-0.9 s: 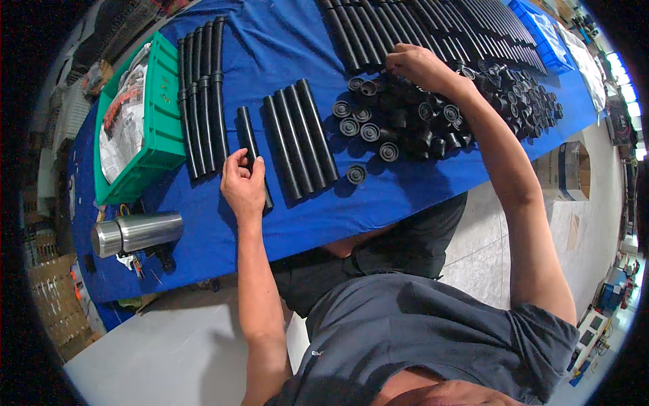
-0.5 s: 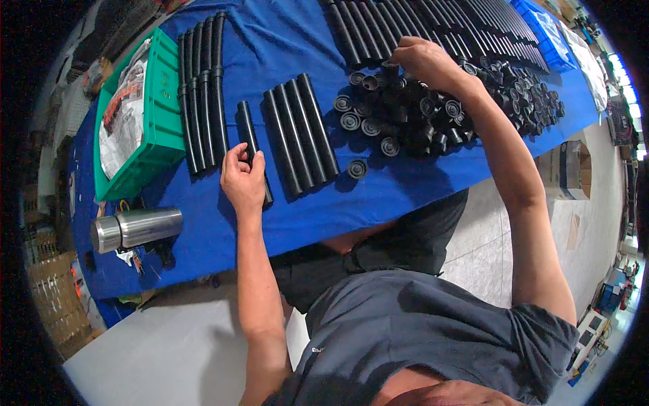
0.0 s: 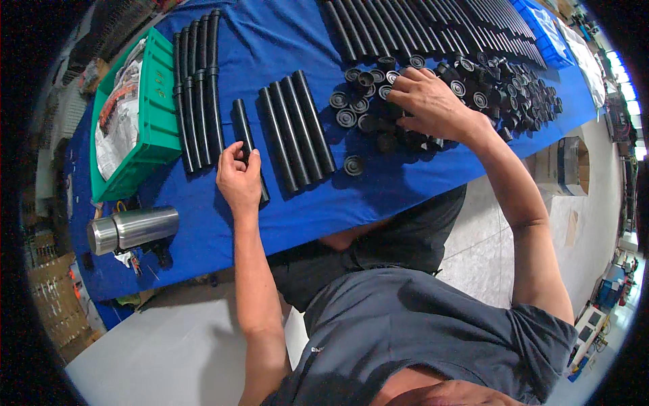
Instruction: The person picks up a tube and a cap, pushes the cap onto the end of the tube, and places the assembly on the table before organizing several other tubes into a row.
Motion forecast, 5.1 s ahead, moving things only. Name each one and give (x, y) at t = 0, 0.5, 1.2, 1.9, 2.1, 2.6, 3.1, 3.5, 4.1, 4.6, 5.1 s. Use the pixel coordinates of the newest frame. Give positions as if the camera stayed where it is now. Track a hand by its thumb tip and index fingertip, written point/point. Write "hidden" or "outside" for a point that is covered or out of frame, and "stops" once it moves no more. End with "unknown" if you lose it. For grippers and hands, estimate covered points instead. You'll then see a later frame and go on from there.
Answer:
black plastic cap: hidden hidden (368, 62) (368, 62) (368, 62) (368, 62) (372, 57) (371, 56) (393, 75) hidden hidden
right hand: (403, 118)/(393, 97) (390, 67)/(388, 61) (393, 125)/(390, 115) (396, 127)/(384, 119) (399, 126)/(381, 119) (399, 119)/(394, 114) (378, 52)/(378, 45) (369, 56)/(371, 50) (406, 83)/(396, 59) (388, 112)/(377, 91) (375, 111)/(368, 90)

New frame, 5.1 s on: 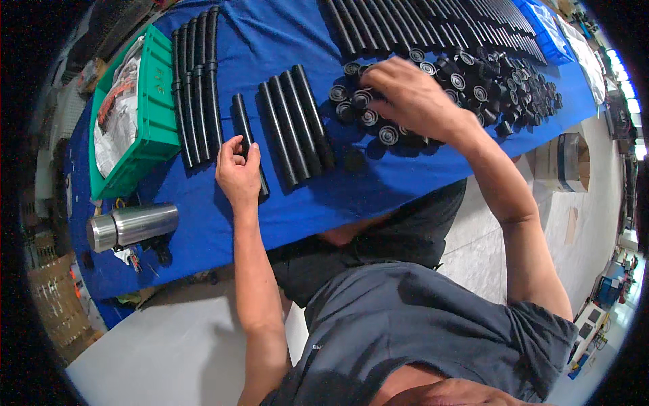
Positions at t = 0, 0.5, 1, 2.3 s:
black plastic tube: (248, 144) (248, 144) (250, 142) (313, 207)
left hand: (254, 145)/(241, 137) (254, 143)/(240, 138) (259, 142)/(237, 124) (294, 224)/(286, 201)
right hand: (376, 104)/(369, 83) (360, 166)/(351, 151) (357, 195)/(355, 158) (321, 229)/(305, 199)

